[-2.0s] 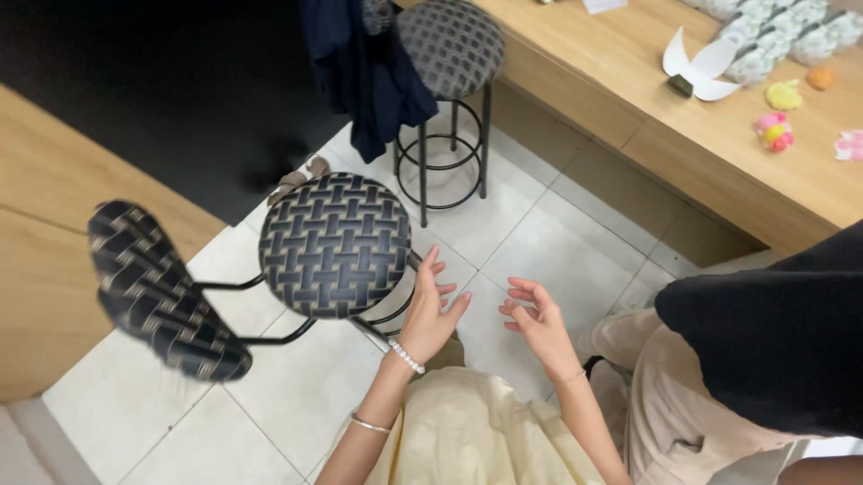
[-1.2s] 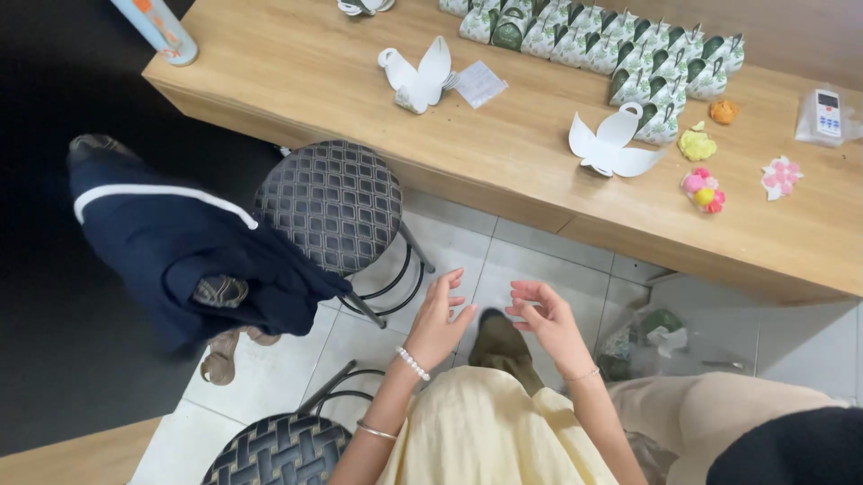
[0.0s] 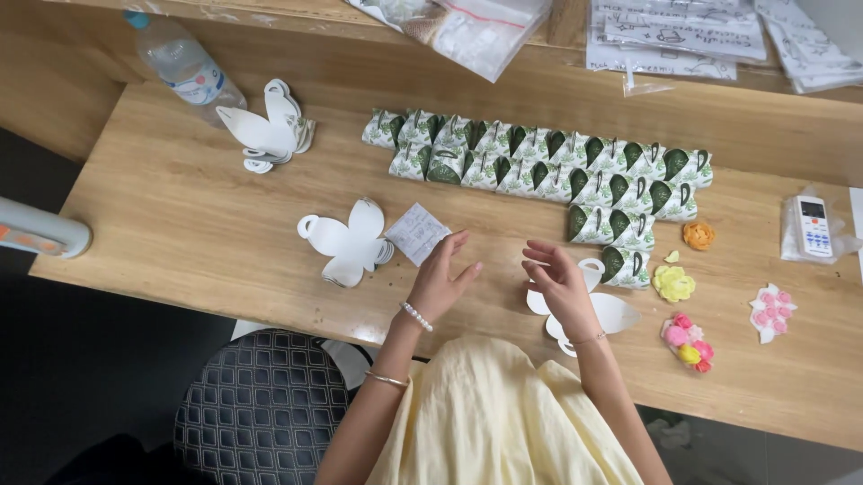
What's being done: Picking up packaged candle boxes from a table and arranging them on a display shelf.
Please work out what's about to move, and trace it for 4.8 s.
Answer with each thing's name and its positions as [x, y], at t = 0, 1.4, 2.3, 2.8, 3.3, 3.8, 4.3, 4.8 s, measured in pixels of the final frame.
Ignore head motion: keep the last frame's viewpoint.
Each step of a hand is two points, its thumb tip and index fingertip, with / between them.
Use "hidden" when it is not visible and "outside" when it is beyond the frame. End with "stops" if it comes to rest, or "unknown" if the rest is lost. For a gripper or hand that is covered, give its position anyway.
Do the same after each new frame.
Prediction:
green and white leaf-print candle box: [446, 163] [450, 167] [479, 268] [450, 349] outside outside outside outside
left hand: [479, 267]/[465, 234] [451, 164]/[445, 159] [464, 237]/[464, 236] [478, 384]/[419, 331] outside outside outside outside
right hand: [530, 264]/[530, 246] [507, 255]/[507, 241] [491, 268]/[485, 238] [473, 324]/[448, 308] outside outside outside outside

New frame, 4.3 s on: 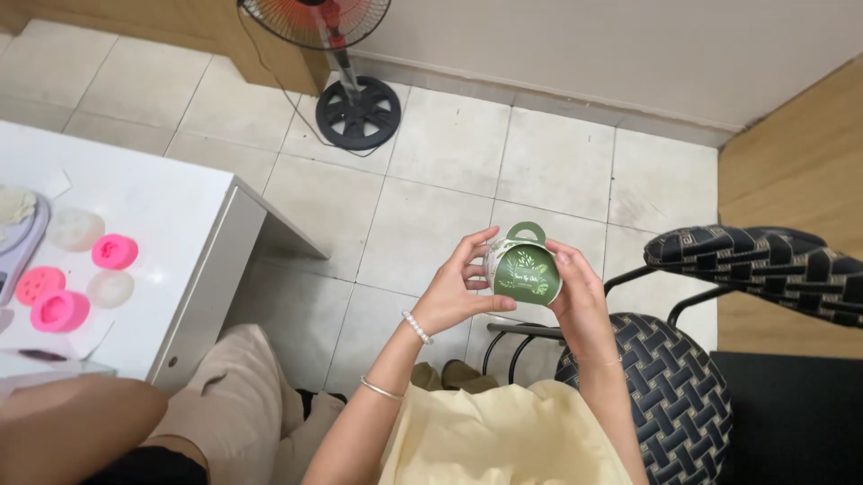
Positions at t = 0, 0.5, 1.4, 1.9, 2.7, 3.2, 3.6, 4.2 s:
green and white leaf-print candle box: [523, 268] [444, 180] outside outside outside outside outside outside
left hand: [514, 311]/[498, 233] [422, 189]/[415, 172] outside outside outside outside outside outside
right hand: [565, 257]/[545, 245] [471, 158]/[454, 162] outside outside outside outside outside outside

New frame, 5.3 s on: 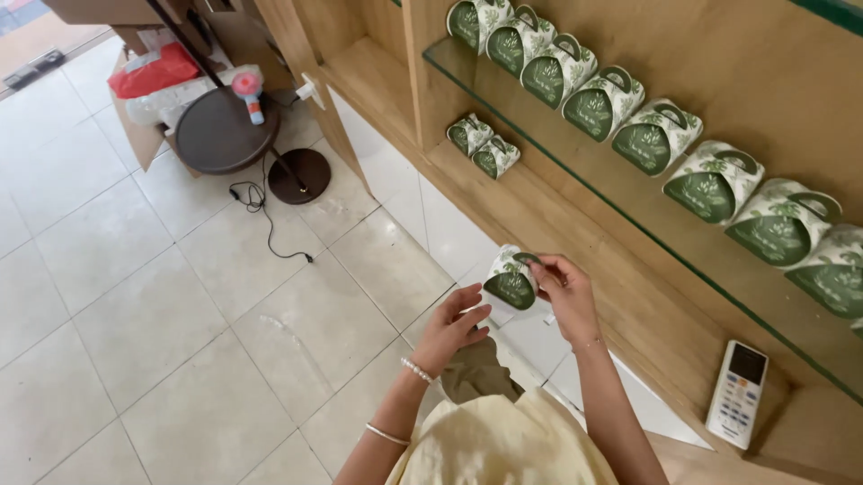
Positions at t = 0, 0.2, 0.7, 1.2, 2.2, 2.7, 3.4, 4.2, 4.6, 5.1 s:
green and white leaf-print candle box: [512, 279] [519, 196] [520, 176] [523, 174] [530, 171] [530, 168] [530, 168] hidden hidden hidden
left hand: [481, 305]/[480, 286] [479, 253]/[480, 239] [488, 211]/[494, 198] [499, 217]/[506, 195] [502, 218]/[515, 197] [504, 270]/[526, 247] outside outside outside outside
right hand: [536, 265]/[531, 260] [536, 197]/[537, 197] [533, 178]/[539, 176] [532, 179]/[537, 175] [535, 181]/[553, 179] [534, 259]/[557, 263] outside outside outside outside

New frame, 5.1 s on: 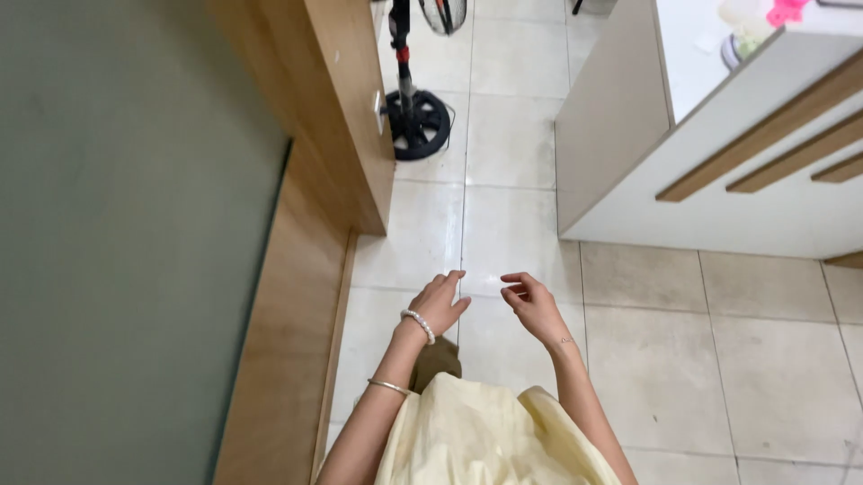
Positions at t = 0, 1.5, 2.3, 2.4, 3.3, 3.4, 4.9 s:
left hand: [467, 298]/[460, 272] outside outside outside outside outside outside
right hand: [503, 288]/[501, 278] outside outside outside outside outside outside

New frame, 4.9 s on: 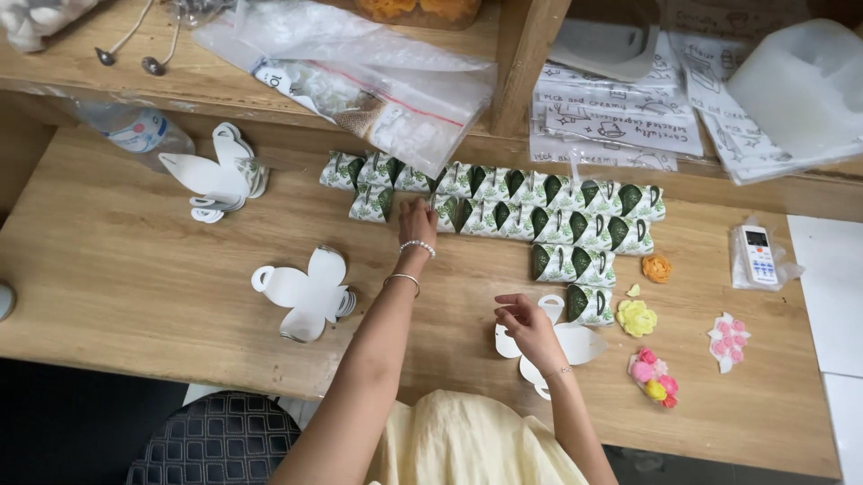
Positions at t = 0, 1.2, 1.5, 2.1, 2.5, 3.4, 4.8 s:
green and white leaf-print candle box: [446, 213] [331, 419] outside outside outside hidden hidden
left hand: [435, 210]/[427, 210] [319, 398]/[304, 363] outside outside outside outside unknown
right hand: [501, 312]/[498, 302] [376, 383]/[354, 341] outside/[295, 468] outside outside outside unknown

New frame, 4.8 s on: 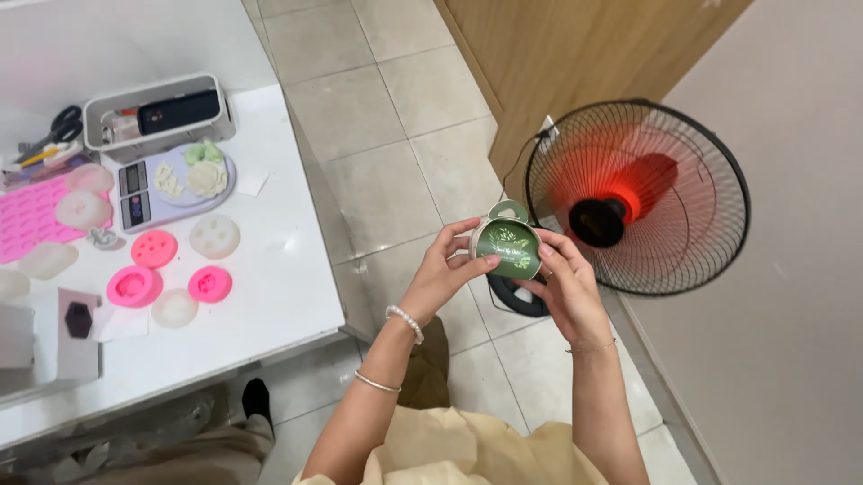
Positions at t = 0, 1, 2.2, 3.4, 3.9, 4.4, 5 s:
green and white leaf-print candle box: [507, 245] outside outside outside outside outside outside
left hand: [494, 258]/[478, 218] outside outside outside outside outside outside
right hand: [550, 241]/[538, 229] outside outside outside outside outside outside

